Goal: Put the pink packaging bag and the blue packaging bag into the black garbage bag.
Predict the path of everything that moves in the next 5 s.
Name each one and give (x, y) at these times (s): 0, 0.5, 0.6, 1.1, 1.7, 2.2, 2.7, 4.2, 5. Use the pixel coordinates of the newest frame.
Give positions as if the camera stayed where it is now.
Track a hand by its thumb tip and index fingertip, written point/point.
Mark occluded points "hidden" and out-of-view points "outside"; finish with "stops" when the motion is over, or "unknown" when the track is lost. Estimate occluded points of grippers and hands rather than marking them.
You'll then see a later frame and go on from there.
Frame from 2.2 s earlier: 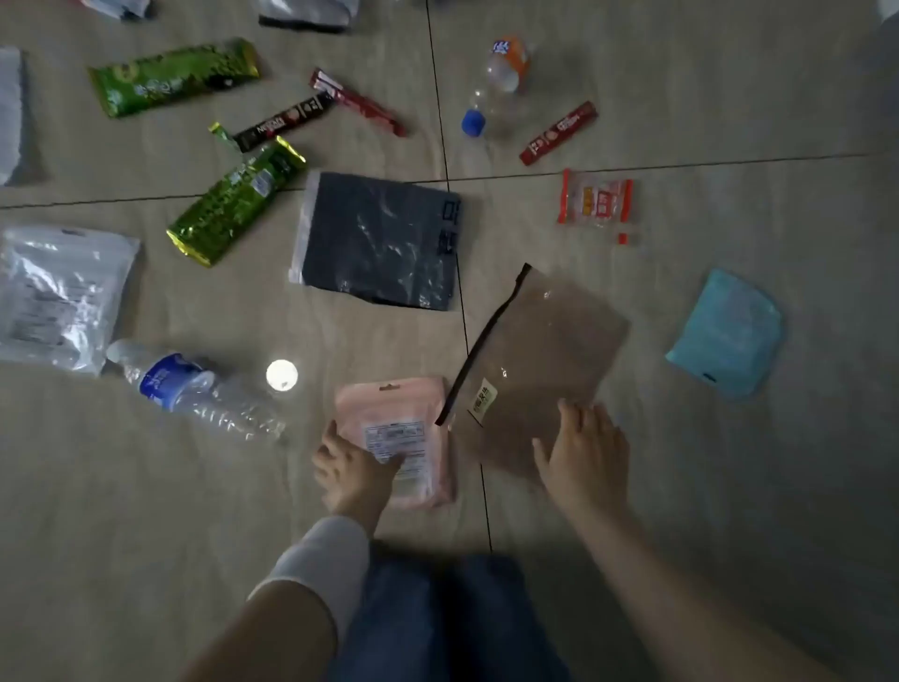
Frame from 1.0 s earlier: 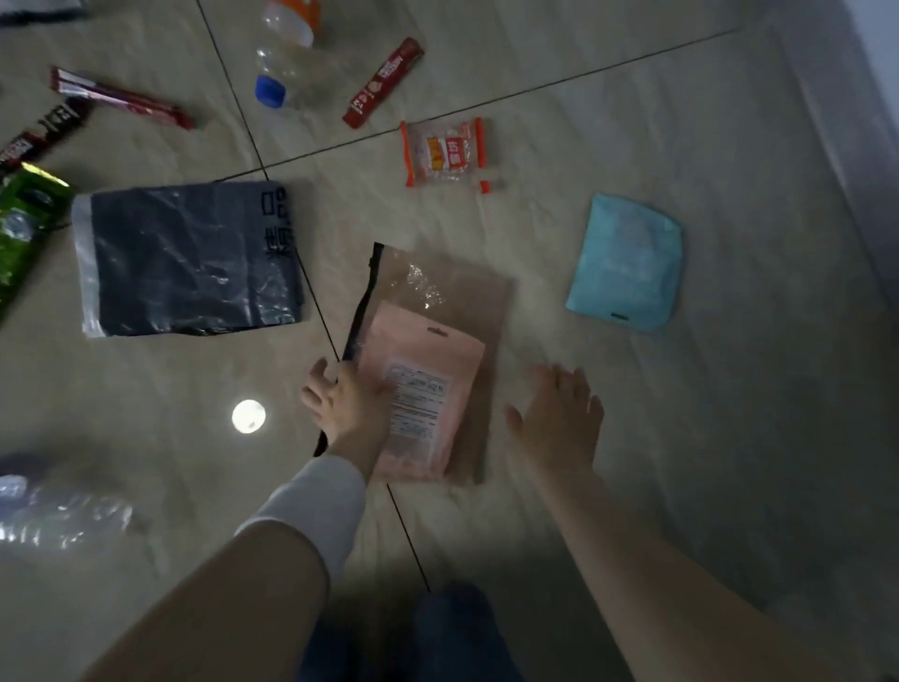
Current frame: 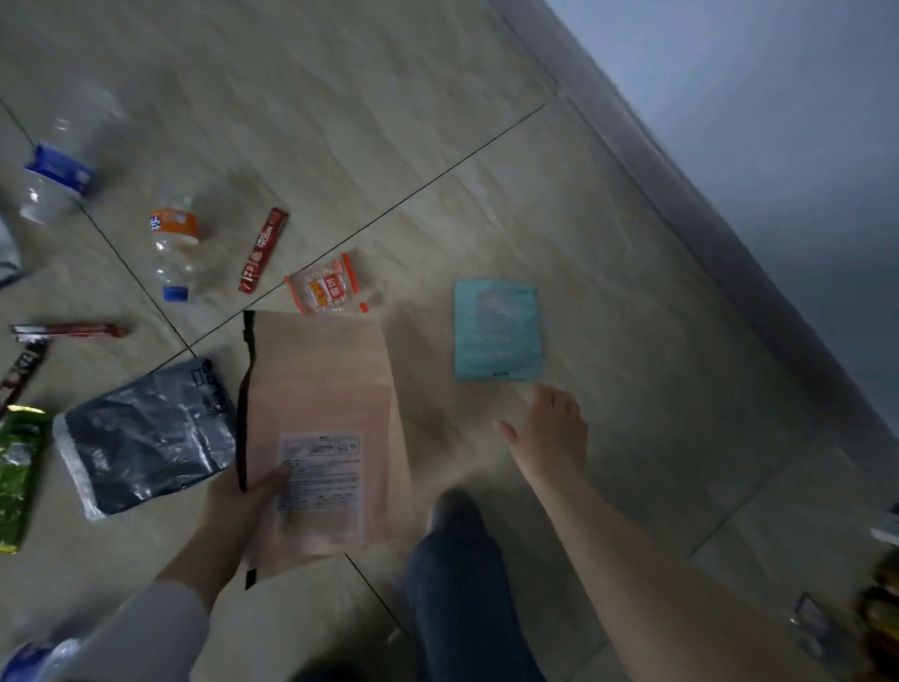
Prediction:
pink pouch with white label: (323, 471) (361, 381) (353, 385) (190, 467) outside (170, 488) (173, 477) (71, 377) (81, 394)
brown bag with black zipper: (320, 408) (358, 331) (347, 334) (147, 385) outside (113, 452) (108, 450) (9, 325) (11, 341)
light blue pouch: (497, 330) (480, 329) (482, 333) (394, 377) (149, 419) (199, 408) (188, 395) (284, 283) (278, 307)
dark grey plastic bag: (148, 436) (148, 436) (148, 436) (148, 436) (148, 436) hidden hidden (283, 326) (270, 351)
left hand: (292, 469)/(279, 455) (338, 388)/(339, 383) (332, 392)/(332, 386) (160, 487)/(166, 482) outside (136, 513)/(123, 533) (151, 492)/(145, 512) (40, 387)/(41, 378) (49, 408)/(40, 402)
right hand: (499, 416)/(543, 384) (487, 339)/(528, 336) (489, 344)/(509, 344) (403, 384)/(427, 387) (156, 422)/(170, 406) (199, 412)/(175, 363) (194, 408)/(201, 407) (322, 269)/(292, 236) (282, 272)/(279, 274)

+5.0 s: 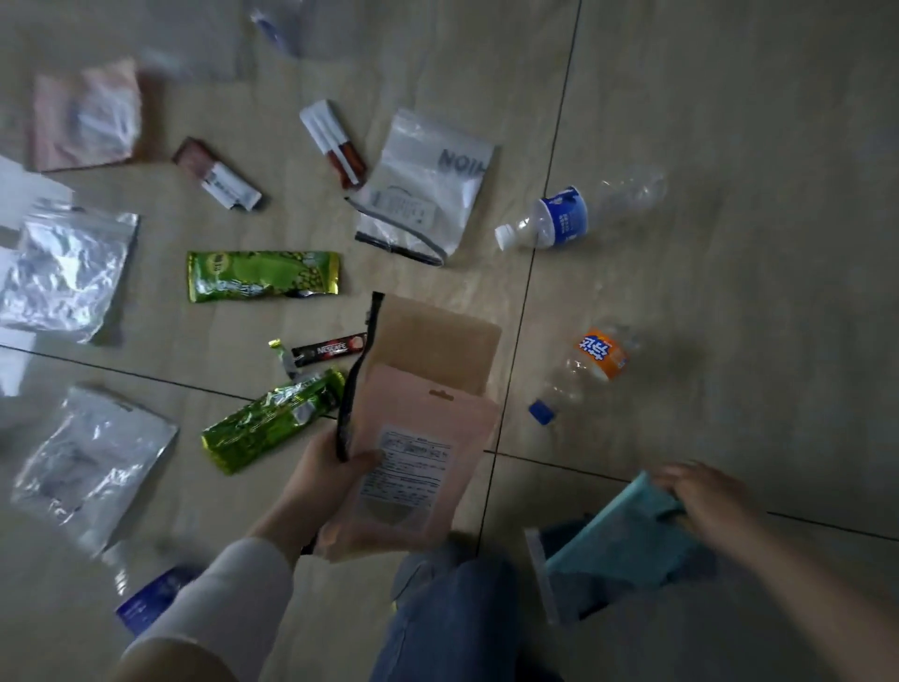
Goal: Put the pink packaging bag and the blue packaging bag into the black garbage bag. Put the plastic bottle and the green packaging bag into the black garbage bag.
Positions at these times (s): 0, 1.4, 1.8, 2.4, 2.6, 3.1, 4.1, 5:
pink pouch with white label: (412, 464) (112, 375) hidden hidden hidden outside hidden hidden
brown bag with black zipper: (421, 387) (175, 237) outside hidden outside outside outside outside
light blue pouch: (625, 537) outside outside hidden hidden outside outside hidden
dark grey plastic bag: (583, 579) outside hidden hidden hidden hidden hidden hidden
green ice cream wrapper: (271, 420) outside hidden hidden hidden hidden hidden hidden
right hand: (663, 509)/(647, 491) outside outside unknown

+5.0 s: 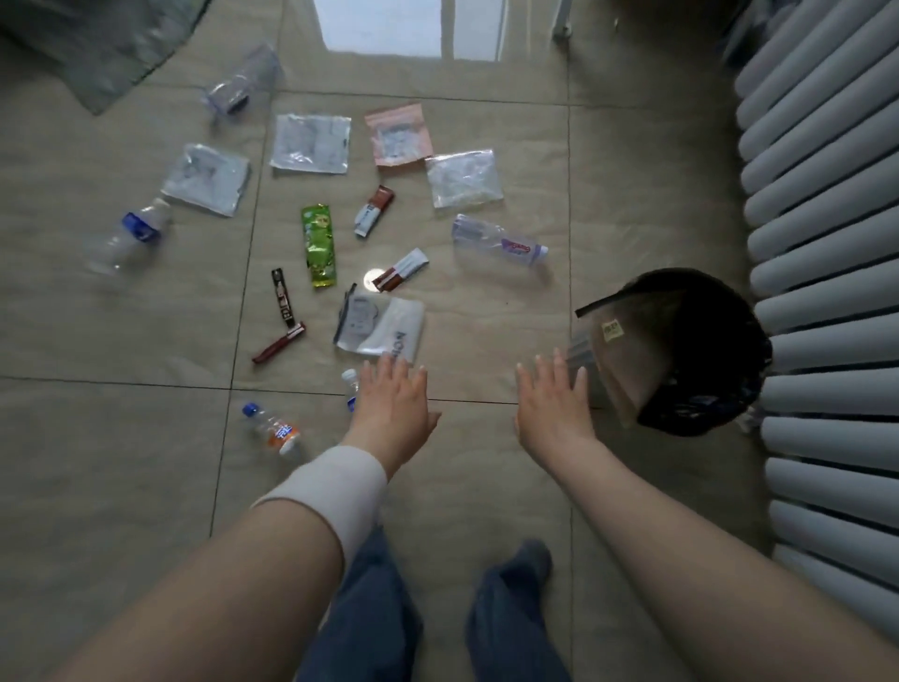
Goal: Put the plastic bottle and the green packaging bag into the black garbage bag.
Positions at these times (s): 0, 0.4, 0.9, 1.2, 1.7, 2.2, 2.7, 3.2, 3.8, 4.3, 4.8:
orange-label Fanta bottle: (275, 430) (275, 430) (275, 430) (275, 430) (255, 424) (240, 336) (286, 342) (281, 310) (292, 292) (292, 245) (327, 250)
blue-label water bottle: (351, 389) (351, 389) (351, 389) (351, 389) (370, 395) (352, 317) (362, 327) (372, 311) (369, 280) stops
red and white stick sachet: (278, 343) (278, 343) (278, 343) (278, 343) (278, 343) (278, 343) (281, 318) (284, 292) hidden hidden hidden
black Nescafe stick sachet: (282, 297) (282, 297) (282, 297) (282, 297) (282, 297) (282, 297) (282, 297) (282, 297) (286, 278) (305, 254) (323, 231)
frosted bag with black lettering: (379, 325) (379, 325) (379, 325) (379, 325) (379, 325) (379, 325) (376, 325) (368, 329) (365, 281) (390, 294) (389, 294)
left hand: (441, 404)/(421, 361) (284, 461)/(266, 429) (287, 444)/(266, 435) (275, 427)/(230, 451) (276, 412)/(261, 423) (254, 325)/(247, 335) (298, 348)/(285, 339) (298, 313)/(277, 308) (306, 290)/(289, 290) (306, 244)/(297, 244) (339, 244)/(320, 245)
right hand: (522, 402)/(520, 355) (360, 446)/(363, 407) (348, 429)/(363, 397) (344, 430)/(382, 392) (362, 425)/(387, 412) (343, 345)/(370, 325) (365, 347)/(373, 317) (373, 337)/(391, 292) (376, 301)/(377, 268) (389, 306)/(393, 278) (378, 295)/(397, 285)

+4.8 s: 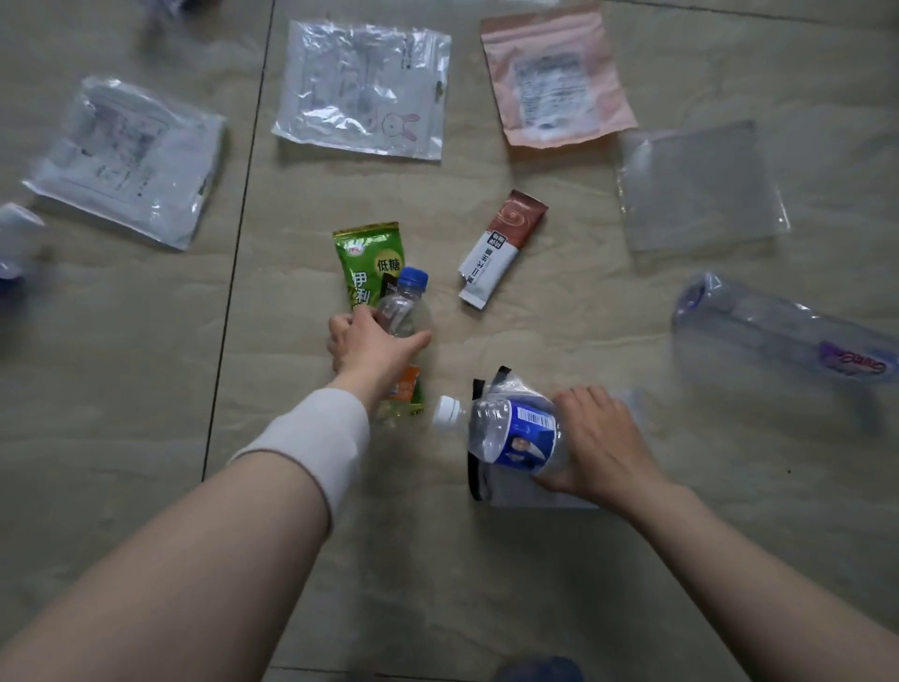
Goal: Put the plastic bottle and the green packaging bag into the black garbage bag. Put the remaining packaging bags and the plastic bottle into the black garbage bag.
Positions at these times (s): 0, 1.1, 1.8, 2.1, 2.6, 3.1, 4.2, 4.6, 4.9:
green ice cream wrapper: (377, 295) hidden outside outside outside hidden hidden hidden hidden
blue-label water bottle: (517, 432) hidden hidden outside outside hidden hidden hidden hidden
frosted bag with black lettering: (541, 450) hidden outside outside outside outside hidden hidden hidden

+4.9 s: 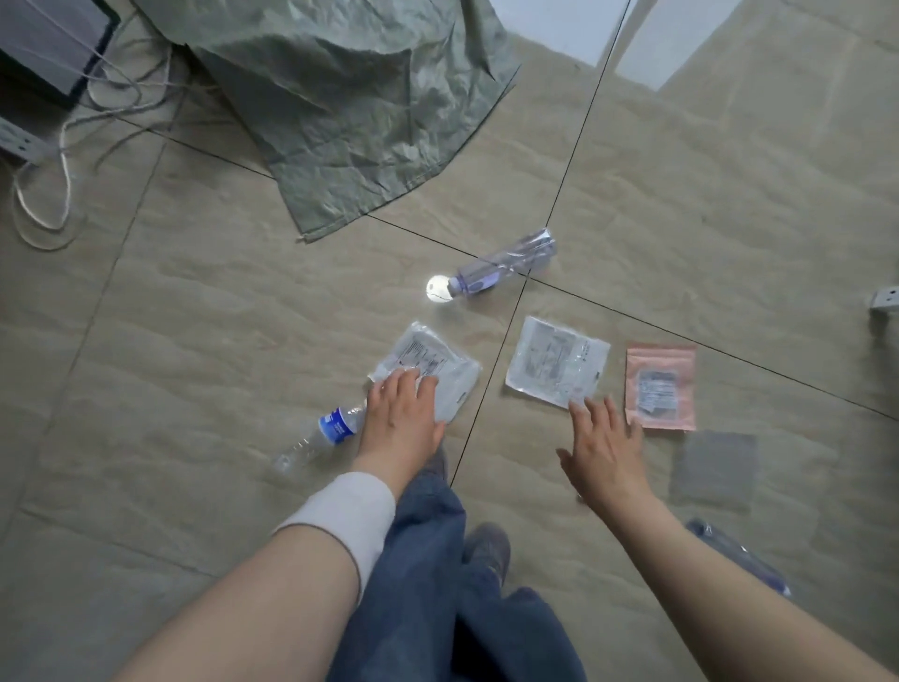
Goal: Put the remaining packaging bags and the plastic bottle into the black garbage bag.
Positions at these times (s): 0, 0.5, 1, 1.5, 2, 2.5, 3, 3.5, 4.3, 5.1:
blue-label water bottle: (323, 436) (323, 436) (323, 436) (323, 436) (323, 436) (323, 436) (323, 436) (323, 436) (307, 450) (388, 365)
brown and white sachet: (605, 474) (605, 474) (605, 474) (605, 474) (605, 474) (605, 474) (605, 474) hidden hidden (502, 294)
white mask pouch with instructions: (426, 368) (426, 368) (445, 385) (620, 417) (646, 400) (619, 397) (517, 365) (430, 377) (370, 450) (411, 307)
white pouch with rabbit drawing: (558, 363) (558, 363) (549, 382) (661, 504) (697, 460) (728, 483) (588, 483) (562, 463) (487, 397) (517, 310)
pink pouch with white label: (660, 387) (660, 387) (660, 387) (660, 387) (688, 364) (636, 440) (563, 379) (481, 390) (363, 407) (358, 270)
clear plastic sleeve: (715, 468) (715, 468) (715, 468) (715, 468) (755, 472) (697, 453) (637, 432) (575, 411) hidden hidden
left hand: (443, 414)/(432, 370) (458, 375)/(472, 330) (458, 374)/(454, 362) (638, 407)/(621, 398) (661, 385)/(660, 353) (641, 382)/(625, 367) (521, 354)/(517, 357) (424, 371)/(424, 373) (358, 427)/(325, 400) (395, 293)/(384, 283)
right hand: (559, 444)/(576, 394) (555, 367)/(572, 327) (558, 367)/(565, 360) (683, 498)/(679, 501) (715, 465)/(730, 486) (739, 487)/(735, 493) (605, 479)/(609, 482) (580, 459)/(613, 456) (492, 394)/(500, 386) (512, 292)/(513, 282)

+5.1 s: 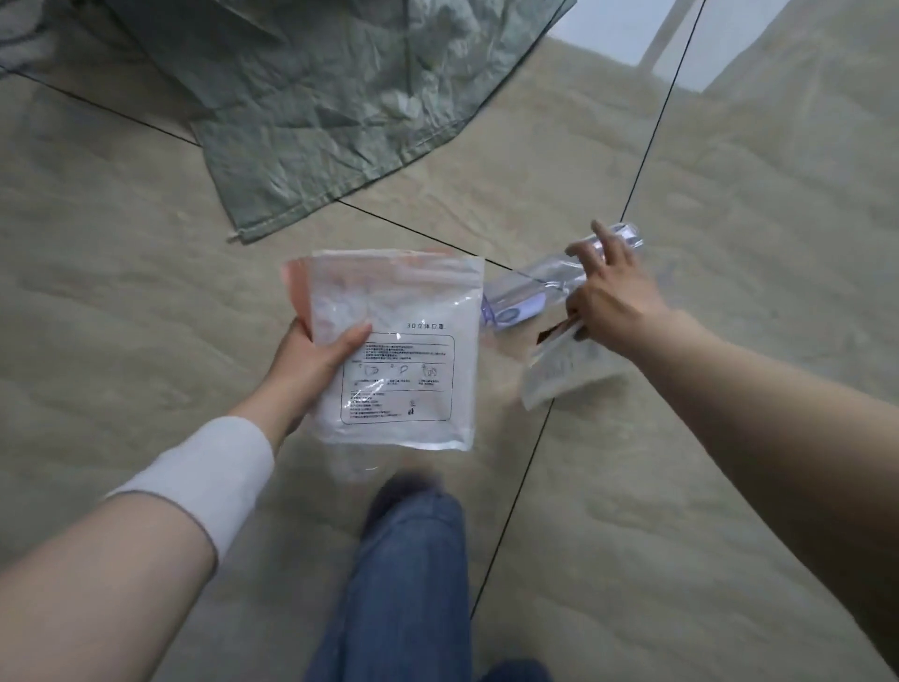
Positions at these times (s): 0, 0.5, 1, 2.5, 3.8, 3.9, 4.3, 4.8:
blue-label water bottle: (354, 457) (368, 459) (399, 509) hidden outside outside hidden outside
white mask pouch with instructions: (398, 352) (406, 360) (450, 409) outside outside outside hidden outside
white pouch with rabbit drawing: (579, 359) (556, 410) (579, 503) outside outside outside hidden outside
pink pouch with white label: (302, 288) (325, 302) (386, 339) outside outside outside hidden hidden
purple-tinted clear bottle: (559, 278) (566, 328) (615, 427) outside outside outside hidden outside
left hand: (369, 329)/(353, 312) (383, 338)/(369, 327) (432, 385)/(425, 366) outside outside outside unknown
right hand: (572, 330)/(573, 311) (549, 376)/(552, 351) (598, 485)/(610, 469) outside outside outside unknown

